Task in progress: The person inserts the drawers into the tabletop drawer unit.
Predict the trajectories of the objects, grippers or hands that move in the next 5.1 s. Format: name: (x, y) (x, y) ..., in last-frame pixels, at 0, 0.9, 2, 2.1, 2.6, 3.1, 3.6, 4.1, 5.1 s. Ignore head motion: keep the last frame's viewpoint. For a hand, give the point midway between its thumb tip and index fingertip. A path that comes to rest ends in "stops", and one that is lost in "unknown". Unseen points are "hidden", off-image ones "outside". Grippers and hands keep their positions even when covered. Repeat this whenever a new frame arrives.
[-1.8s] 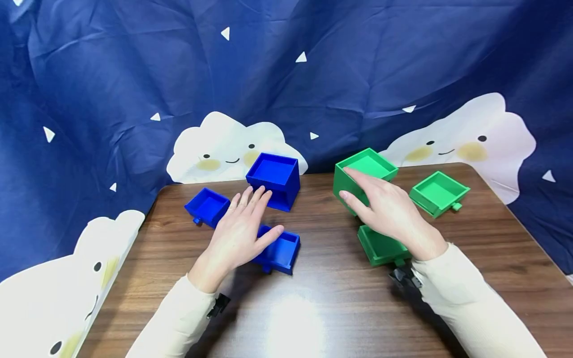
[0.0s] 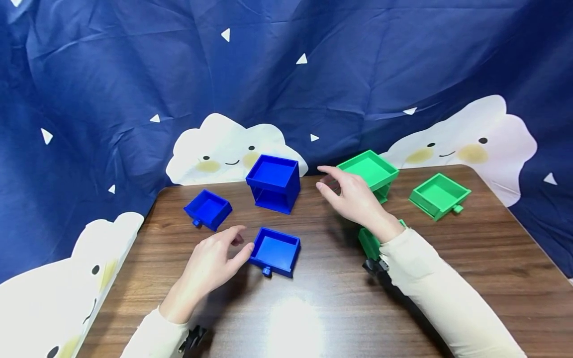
blue plastic drawer: (276, 252) (276, 252) (276, 252) (276, 252) (276, 252) (273, 251) (270, 249) (266, 244) (264, 225)
left hand: (256, 237) (256, 257) (269, 272) (270, 272) (275, 278) (276, 275) (271, 267) (266, 261) (265, 241)
right hand: (325, 177) (310, 176) (293, 170) stops

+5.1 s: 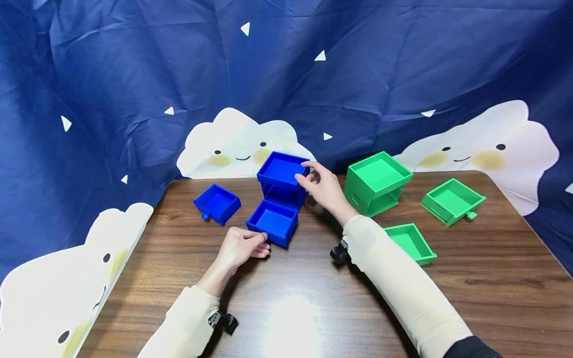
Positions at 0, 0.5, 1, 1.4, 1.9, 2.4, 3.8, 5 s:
blue plastic drawer: (273, 223) (272, 216) (273, 212) (274, 211) (275, 209) (276, 207) (279, 203) (280, 199)
left hand: (274, 238) (274, 230) (275, 225) (277, 224) (279, 224) (279, 222) (284, 214) (288, 206)

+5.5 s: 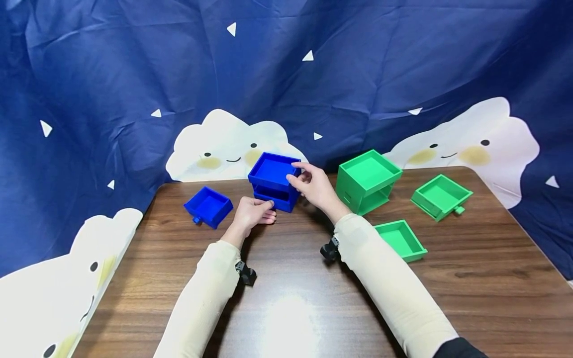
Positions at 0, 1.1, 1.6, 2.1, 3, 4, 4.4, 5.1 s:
left hand: (281, 205) (268, 214) (262, 216) (253, 219) (235, 221) (214, 220) (206, 220) (201, 221)

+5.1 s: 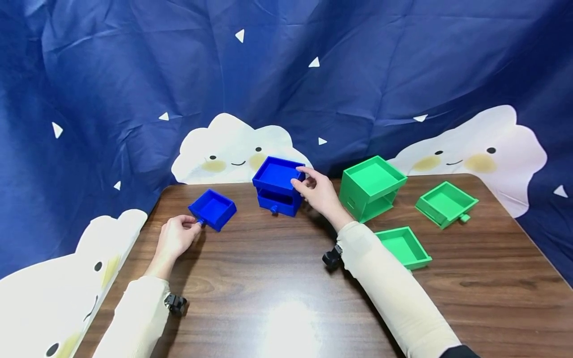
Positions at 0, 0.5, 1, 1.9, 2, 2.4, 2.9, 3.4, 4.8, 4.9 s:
blue plastic drawer: (212, 210) (212, 210) (212, 210) (212, 212) (213, 213) (213, 211) (213, 213) (214, 215) (233, 215) (236, 215)
left hand: (205, 223) (207, 222) (210, 224) (212, 227) (213, 227) (214, 222) (214, 223) (215, 227) (232, 228) (234, 228)

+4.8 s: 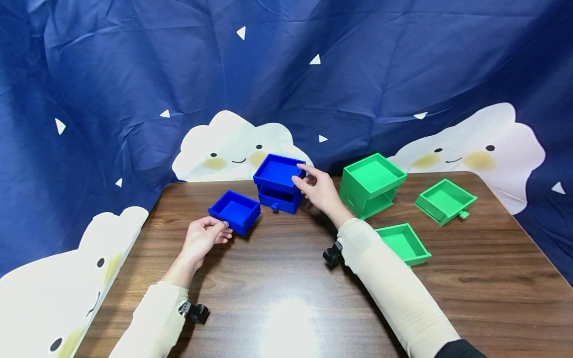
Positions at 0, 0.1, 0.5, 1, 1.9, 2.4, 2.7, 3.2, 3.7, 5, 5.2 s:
blue plastic drawer: (235, 212) (237, 212) (244, 211) (251, 209) (261, 205) (264, 204) (266, 203) (269, 202) (270, 200) (273, 196) (274, 196)
left hand: (233, 225) (235, 225) (242, 224) (251, 223) (263, 219) (267, 218) (269, 217) (273, 215) (274, 214) (278, 204) (279, 202)

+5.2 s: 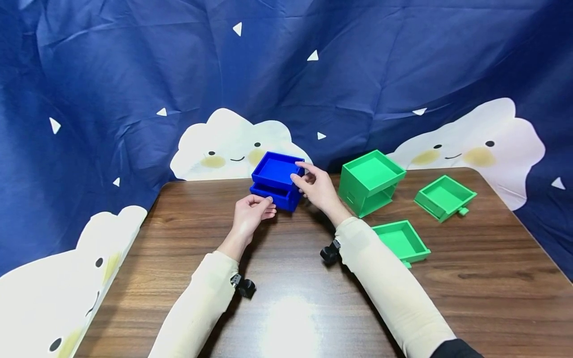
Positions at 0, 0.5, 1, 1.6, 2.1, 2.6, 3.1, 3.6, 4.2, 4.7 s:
left hand: (278, 201) (279, 197) (282, 194) (283, 195) (278, 196) (276, 201) (283, 206) (290, 206) (298, 207) (304, 207)
right hand: (300, 170) (300, 170) (300, 170) (299, 170) (305, 170) (313, 176) (318, 181) (326, 188) (334, 192) (341, 194)

